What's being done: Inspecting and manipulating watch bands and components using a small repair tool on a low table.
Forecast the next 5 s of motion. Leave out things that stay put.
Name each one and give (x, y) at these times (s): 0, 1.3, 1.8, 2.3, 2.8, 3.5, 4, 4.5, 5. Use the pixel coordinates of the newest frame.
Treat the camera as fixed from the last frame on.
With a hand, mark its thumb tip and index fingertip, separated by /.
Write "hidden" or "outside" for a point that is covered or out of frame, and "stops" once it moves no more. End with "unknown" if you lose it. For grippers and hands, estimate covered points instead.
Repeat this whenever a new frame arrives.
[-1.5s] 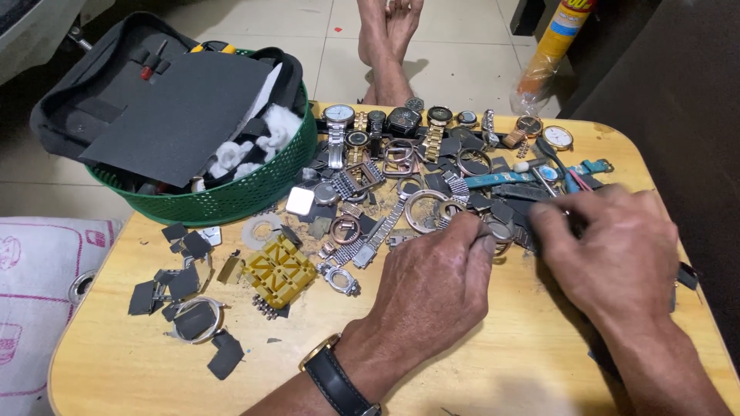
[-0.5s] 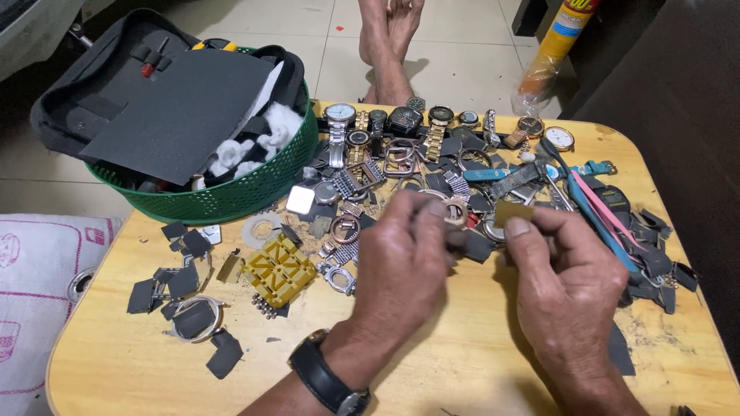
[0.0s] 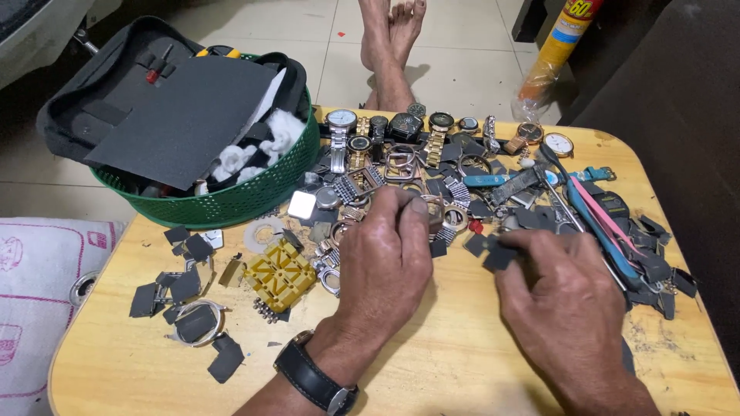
rose-gold metal watch case: hidden hidden hidden (459, 199) (461, 221) (453, 218) (455, 208) (453, 210) (449, 214)
dark gray sandpaper piece: (532, 218) (511, 199) (514, 171) (477, 205) (498, 191) (465, 203) (460, 203) (462, 209) (456, 221)
left hand: (418, 209)/(423, 213) (452, 225)/(453, 236) (461, 205)/(465, 202) (455, 213)/(467, 203) (460, 211)/(451, 232) (449, 216)/(447, 234) (451, 223)/(453, 216) (447, 220)/(454, 222) (439, 223)/(439, 206)
right hand: (507, 265)/(512, 240) (499, 217)/(518, 174) (521, 180)/(549, 130) (492, 206)/(493, 184) (511, 201)/(517, 168) (466, 226)/(470, 194) (470, 228)/(467, 200) (463, 224)/(458, 204) (467, 226)/(455, 206)

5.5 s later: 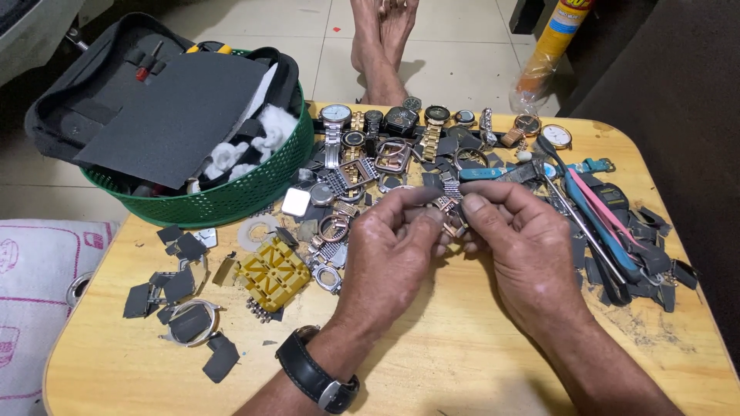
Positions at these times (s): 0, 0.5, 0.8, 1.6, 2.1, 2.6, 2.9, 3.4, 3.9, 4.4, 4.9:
rose-gold metal watch case: (451, 217) (446, 213) (442, 213) (449, 229) (450, 224) (447, 223) (445, 221) (452, 232) (453, 232) (446, 217) (445, 218)
dark gray sandpaper piece: (464, 213) (453, 222) (451, 220) (452, 214) (455, 209) (456, 212) stops
left hand: (435, 222)/(438, 193) (433, 221)/(443, 217) (432, 221)/(438, 210) (436, 222)/(443, 219) (438, 224)/(449, 214) (435, 219)/(445, 216) (434, 220)/(444, 215) (441, 227)/(451, 217) (442, 224)/(440, 193) (435, 218)/(434, 190) (433, 219)/(441, 192)
right hand: (472, 212)/(467, 190) (461, 222)/(458, 189) (455, 228)/(457, 191) (463, 213)/(462, 197) (467, 209)/(469, 187) (471, 211)/(468, 189) (467, 217)/(460, 200) (465, 211)/(463, 190) (468, 211)/(467, 193) (462, 215)/(460, 190) (460, 218)/(457, 193)

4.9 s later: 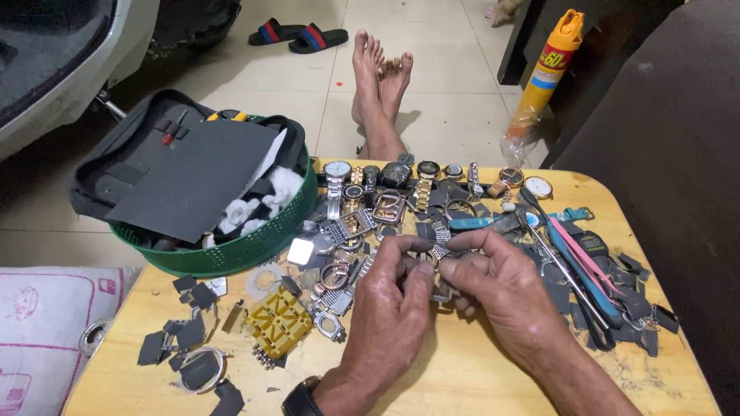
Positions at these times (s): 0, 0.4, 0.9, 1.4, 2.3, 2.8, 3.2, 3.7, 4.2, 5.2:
rose-gold metal watch case: (437, 270) (429, 268) (434, 269) (445, 277) (430, 270) (439, 273) (445, 281) (445, 287) (444, 276) (445, 267)
dark gray sandpaper piece: (445, 268) (438, 270) (442, 267) (449, 263) (440, 282) (444, 276) (450, 265) (453, 275) (450, 269) (454, 267)
left hand: (426, 272)/(432, 247) (417, 266)/(421, 240) (421, 269)/(427, 242) (436, 272)/(441, 248) (421, 270)/(433, 246) (427, 275)/(432, 246) (433, 278)/(436, 250) (435, 276)/(438, 252) (433, 279)/(432, 252) (435, 279)/(442, 277)
right hand: (450, 270)/(448, 246) (444, 276)/(440, 249) (446, 270)/(449, 250) (457, 262)/(448, 257) (450, 282)/(442, 250) (451, 278)/(451, 252) (459, 268)/(456, 258) (462, 278)/(447, 260) (460, 274)/(456, 253) (465, 271)/(456, 248)

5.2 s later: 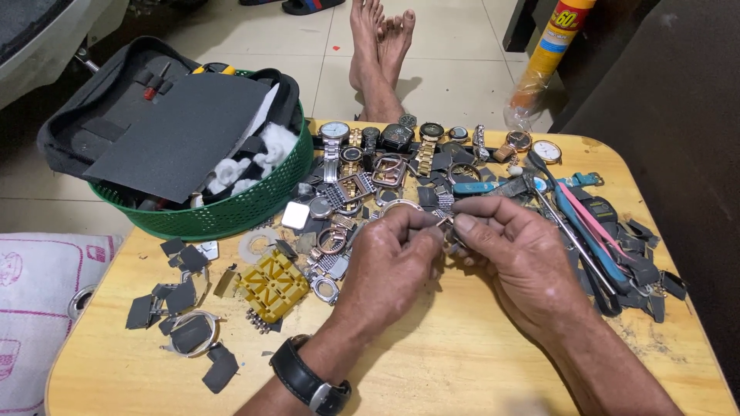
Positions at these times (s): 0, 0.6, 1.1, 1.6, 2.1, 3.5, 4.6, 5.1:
left hand: (436, 239)/(443, 237) (435, 233)/(439, 229) (435, 234)/(445, 226) (440, 237)/(435, 209) (440, 237)/(440, 214) (435, 233)/(437, 219) (439, 235)/(441, 221) (447, 240)/(448, 234)
right hand: (468, 230)/(459, 208) (468, 220)/(464, 204) (451, 239)/(452, 213) (457, 229)/(458, 207) (461, 227)/(462, 199) (462, 229)/(463, 199) (456, 234)/(467, 202) (469, 220)/(473, 203)

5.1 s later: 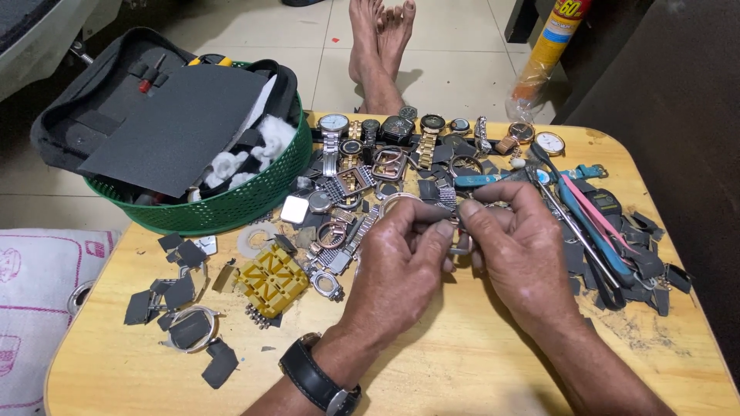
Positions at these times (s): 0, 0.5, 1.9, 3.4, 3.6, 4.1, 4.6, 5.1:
rose-gold metal watch case: (456, 231) (446, 224) (444, 222) (446, 223) (450, 228) (447, 225) stops
left hand: (448, 234)/(450, 228) (436, 225)/(437, 212) (434, 225)/(437, 214) (440, 231)/(441, 209) (441, 233)/(440, 205) (436, 230)/(436, 207) (439, 232)/(435, 203) (444, 230)/(440, 203)
right hand: (471, 214)/(475, 196) (461, 231)/(462, 188) (459, 229)/(464, 197) (459, 231)/(459, 195) (469, 222)/(469, 192) (471, 218)/(470, 193) (467, 223)/(469, 197) (462, 227)/(463, 195)

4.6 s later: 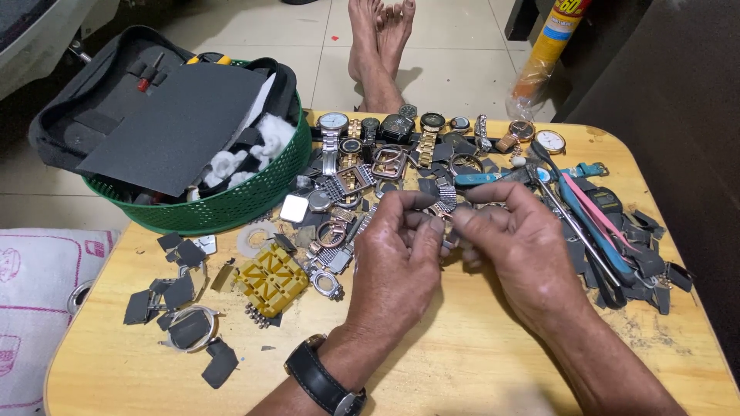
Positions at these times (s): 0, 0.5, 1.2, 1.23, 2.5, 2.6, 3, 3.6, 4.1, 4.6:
left hand: (438, 231)/(435, 202) (444, 228)/(439, 202) (439, 224)/(443, 221) (438, 223)/(442, 220) (434, 223)/(441, 219) (437, 225)/(442, 223) (437, 224)/(440, 220) (438, 223)/(439, 217) (441, 224)/(442, 222) (442, 223)/(450, 242)
right hand: (467, 222)/(468, 196) (462, 226)/(463, 194) (476, 213)/(472, 188) (472, 217)/(470, 188) (464, 222)/(467, 192) (469, 218)/(468, 191) (468, 216)/(469, 196) (470, 214)/(470, 195) (478, 207)/(486, 193) (469, 215)/(478, 196)

